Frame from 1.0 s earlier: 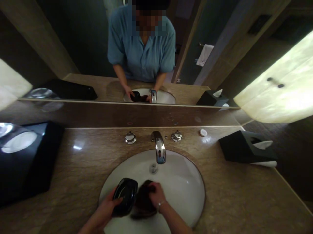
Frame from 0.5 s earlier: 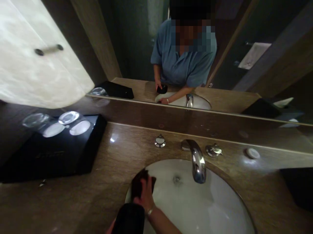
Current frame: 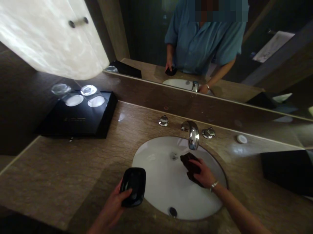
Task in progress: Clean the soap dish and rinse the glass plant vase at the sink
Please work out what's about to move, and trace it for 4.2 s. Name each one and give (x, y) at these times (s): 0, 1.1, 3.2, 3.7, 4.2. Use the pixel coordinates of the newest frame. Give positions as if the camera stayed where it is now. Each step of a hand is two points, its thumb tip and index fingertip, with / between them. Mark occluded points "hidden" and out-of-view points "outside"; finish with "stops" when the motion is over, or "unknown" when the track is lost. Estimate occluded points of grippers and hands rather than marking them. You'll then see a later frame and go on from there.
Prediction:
black soap dish: hidden hidden (243, 161) (252, 165) (252, 165)
dark brown cleaning cloth: (192, 168) (170, 163) (196, 177) (196, 177) (165, 144)
right hand: (195, 176)/(188, 163) (175, 160)/(175, 153) (248, 168)/(250, 165) (217, 168)/(217, 170) (162, 147)/(169, 141)

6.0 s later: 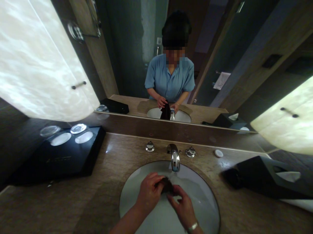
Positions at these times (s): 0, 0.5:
dark brown cleaning cloth: (167, 187) (168, 211)
left hand: (162, 181)/(165, 182) (168, 178)/(177, 172)
right hand: (169, 193)/(171, 185) (210, 193)/(201, 178)

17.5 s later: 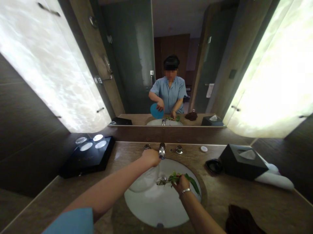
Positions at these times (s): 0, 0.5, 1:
round glass vase: (143, 175) (142, 182) (154, 179)
green leafy plant: (178, 179) (219, 195) (208, 192)
left hand: (161, 159)/(155, 157) (142, 165)/(140, 174) (143, 173)/(149, 175)
right hand: (180, 175)/(179, 174) (228, 196)/(227, 197) (177, 150)/(177, 145)

